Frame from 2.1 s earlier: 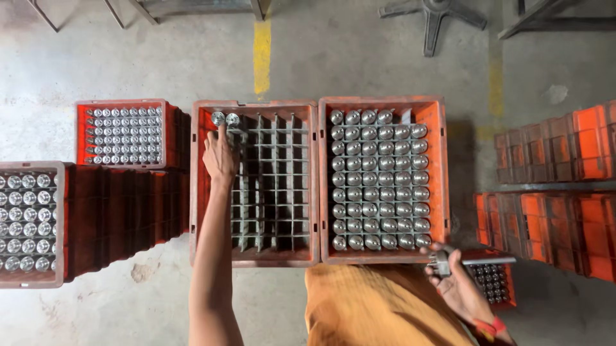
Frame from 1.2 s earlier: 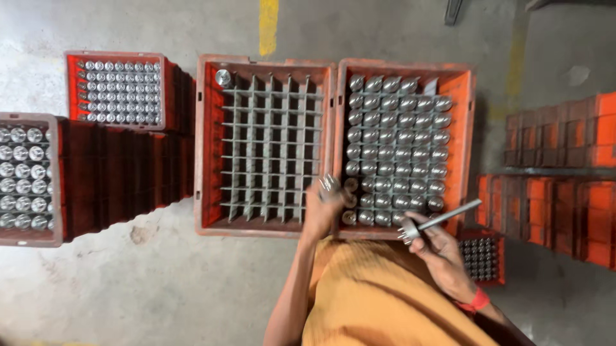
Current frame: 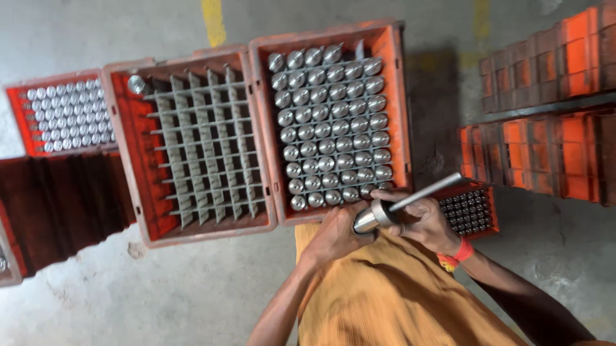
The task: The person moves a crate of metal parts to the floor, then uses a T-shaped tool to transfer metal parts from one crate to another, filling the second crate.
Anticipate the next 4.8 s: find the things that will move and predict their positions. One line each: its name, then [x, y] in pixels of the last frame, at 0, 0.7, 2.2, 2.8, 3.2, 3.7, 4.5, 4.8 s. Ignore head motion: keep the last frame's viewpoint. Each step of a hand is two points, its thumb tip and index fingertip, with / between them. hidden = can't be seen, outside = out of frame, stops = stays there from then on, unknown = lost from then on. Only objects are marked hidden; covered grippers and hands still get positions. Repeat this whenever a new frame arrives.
T-shaped metal pin tool: [406, 201] [447, 178] [377, 194] [439, 184] [502, 192] [390, 217] [357, 206] [344, 190]
orange crate of domed metal parts: [332, 123] [332, 123] [332, 123] [332, 123] [332, 123] [332, 123] [341, 118] [336, 107]
shiny domed metal part: [366, 221] [357, 48] stops
shiny domed metal part: [138, 85] [138, 85] [340, 216] [357, 188] [351, 51] [379, 45] stops
left hand: [373, 235]/[372, 213] [326, 83]/[325, 65] [367, 221]/[341, 218] [357, 194]/[347, 184] [364, 58]/[361, 30] [339, 154]/[358, 132] [319, 225]/[322, 198] [303, 198]/[309, 186]
right hand: [389, 231]/[382, 196] [425, 188]/[432, 169] [360, 224]/[359, 191] [411, 203]/[418, 178] [469, 197]/[484, 176] [383, 225]/[387, 218] [347, 192]/[336, 195] [328, 181]/[322, 181]

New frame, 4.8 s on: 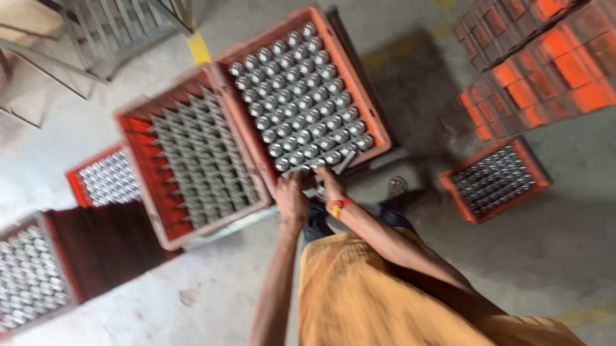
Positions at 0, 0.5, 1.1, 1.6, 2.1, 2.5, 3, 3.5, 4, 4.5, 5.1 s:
T-shaped metal pin tool: [337, 171] [451, 179] [469, 215] [483, 199] hidden hidden hidden hidden [567, 180] [561, 179] [523, 239]
orange crate of domed metal parts: [300, 96] [357, 168] [372, 194] [381, 179] [368, 188] [439, 261] [505, 222] [506, 196] [506, 197] [509, 195] [499, 178]
left hand: [300, 187]/[302, 175] [354, 215]/[329, 190] [305, 166]/[296, 180] [311, 155]/[302, 155] [296, 184]/[291, 196] [356, 271]/[353, 270] [459, 233]/[448, 235] [468, 217]/[461, 220] [466, 209]/[463, 217] [475, 211]/[460, 215] [475, 271]/[467, 270]
right hand: [318, 165]/[315, 169] [432, 194]/[428, 201] [452, 226]/[455, 221] [462, 211]/[470, 206] [455, 217]/[453, 218] [529, 277]/[532, 275] [561, 219]/[564, 213] [553, 181]/[557, 169] [552, 184]/[558, 179] [551, 181]/[565, 176] [520, 254]/[519, 248]

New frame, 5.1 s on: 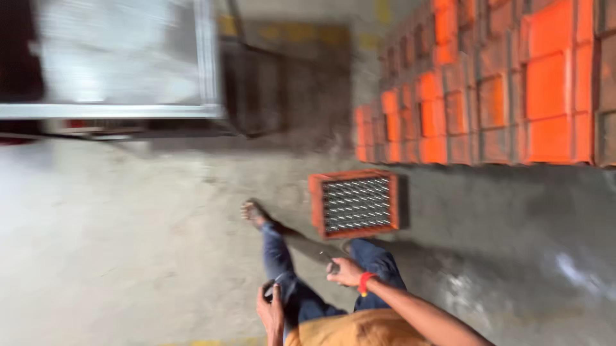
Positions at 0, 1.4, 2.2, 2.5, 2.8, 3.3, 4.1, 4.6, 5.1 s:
T-shaped metal pin tool: [330, 263] outside [213, 46] [254, 44] [254, 49] [271, 51] outside hidden hidden
orange crate with bare grid dividers: outside outside outside outside outside [171, 8] [201, 43] stops
left hand: [277, 280]/[273, 277] outside [34, 82]/[8, 64] [92, 78]/[77, 58] [86, 73]/[69, 53] [6, 126]/[6, 122] outside outside outside
right hand: [320, 276]/[323, 270] outside [187, 49]/[213, 62] [230, 37]/[255, 54] [229, 33]/[255, 59] [248, 39]/[270, 71] outside outside outside

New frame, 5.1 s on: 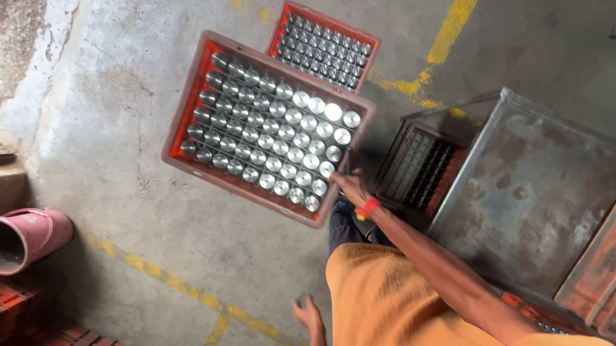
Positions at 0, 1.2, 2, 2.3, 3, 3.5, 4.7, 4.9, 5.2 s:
T-shaped metal pin tool: hidden outside [442, 294] [446, 288] [588, 343] outside outside stops
orange crate with bare grid dividers: [592, 284] [592, 284] [592, 284] [592, 284] [592, 284] outside [603, 236] [608, 239] [615, 243]
orange crate of flat-topped metal parts: [269, 129] [468, 261] [506, 204] [504, 205] [512, 204] [514, 200] [526, 204] [534, 209] [535, 208]
left hand: [305, 284]/[288, 290] [434, 195]/[414, 185] [589, 162]/[553, 132] [579, 157]/[576, 114] [419, 206]/[399, 180] [443, 206]/[418, 189] [433, 202]/[414, 193] [432, 201]/[414, 197] [430, 203]/[415, 200]
right hand: [326, 171]/[330, 183] [477, 332]/[476, 331] [434, 274]/[430, 275] [439, 268]/[431, 270] [587, 320]/[561, 316] outside outside outside outside

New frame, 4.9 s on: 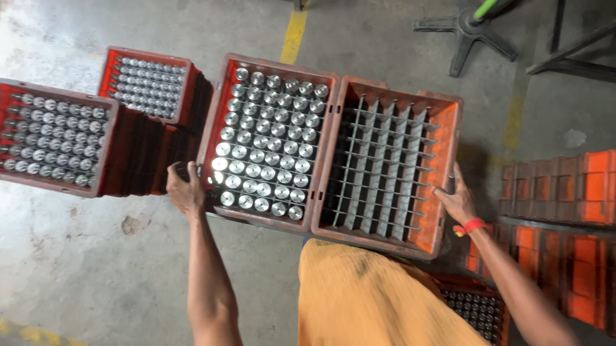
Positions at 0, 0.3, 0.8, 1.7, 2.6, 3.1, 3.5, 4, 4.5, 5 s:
T-shaped metal pin tool: [450, 185] [451, 187] [451, 189] [381, 246] [409, 222] [398, 226] [417, 224] [411, 236] [390, 240] [393, 223]
shiny domed metal part: [295, 212] [295, 212] [295, 212] [305, 222] [367, 239] [384, 244] [331, 221] stops
shiny domed metal part: [298, 195] [298, 195] [298, 195] [298, 195] [298, 195] [298, 195] [298, 195] [296, 200] [296, 195] [370, 233]
left hand: [192, 160]/[183, 162] [192, 163]/[186, 165] [189, 171]/[179, 168] [299, 227]/[307, 222] [371, 249]/[362, 242] [385, 258]/[377, 242] [330, 246]/[331, 223] [284, 216]/[286, 197] [306, 212]/[295, 194] [370, 245]/[364, 230]
right hand: [433, 187]/[455, 154] [431, 188]/[450, 157] [433, 189]/[454, 162] [374, 233]/[359, 241] [389, 212]/[385, 204] [380, 219]/[377, 211] [402, 212]/[402, 204] [420, 221]/[403, 224] [377, 229]/[372, 223] [376, 210]/[376, 202]

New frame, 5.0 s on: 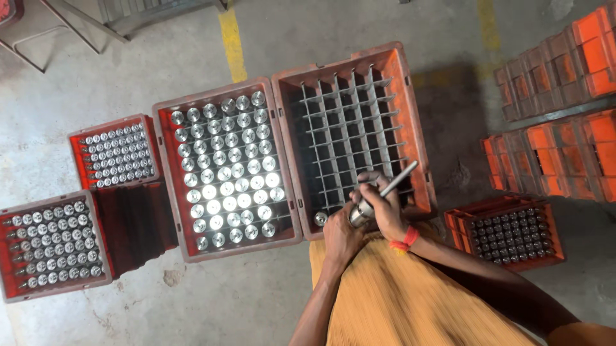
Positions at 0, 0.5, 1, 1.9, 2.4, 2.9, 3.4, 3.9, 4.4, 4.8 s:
T-shaped metal pin tool: [383, 192] [412, 181] [413, 194] [378, 196] [394, 189] [419, 192] [397, 200] [379, 202] [386, 198] [417, 183]
shiny domed metal part: [359, 216] [341, 214] [336, 213] stops
shiny domed metal part: [277, 194] [277, 194] [277, 194] [345, 223] [371, 217] [355, 210] [347, 210] [347, 210] [347, 210] hidden
shiny domed metal part: [272, 179] [272, 179] [272, 179] [272, 179] [272, 179] [272, 179] [274, 179] [303, 208] [368, 222] [371, 208]
left hand: [370, 222]/[359, 209] [345, 220]/[337, 204] [283, 212]/[271, 196] [356, 231]/[349, 221] [384, 226]/[373, 210] [347, 227]/[349, 214] [285, 186]/[271, 174] [326, 203]/[320, 210] [381, 232]/[369, 215] [367, 228]/[369, 201]
right hand: [362, 186]/[359, 178] [393, 175]/[389, 168] [417, 173]/[403, 182] [357, 193]/[356, 183] [376, 185]/[372, 178] [401, 185]/[397, 180] [385, 190]/[377, 201] [360, 195]/[355, 190] [362, 198]/[359, 193] [399, 176]/[396, 169]

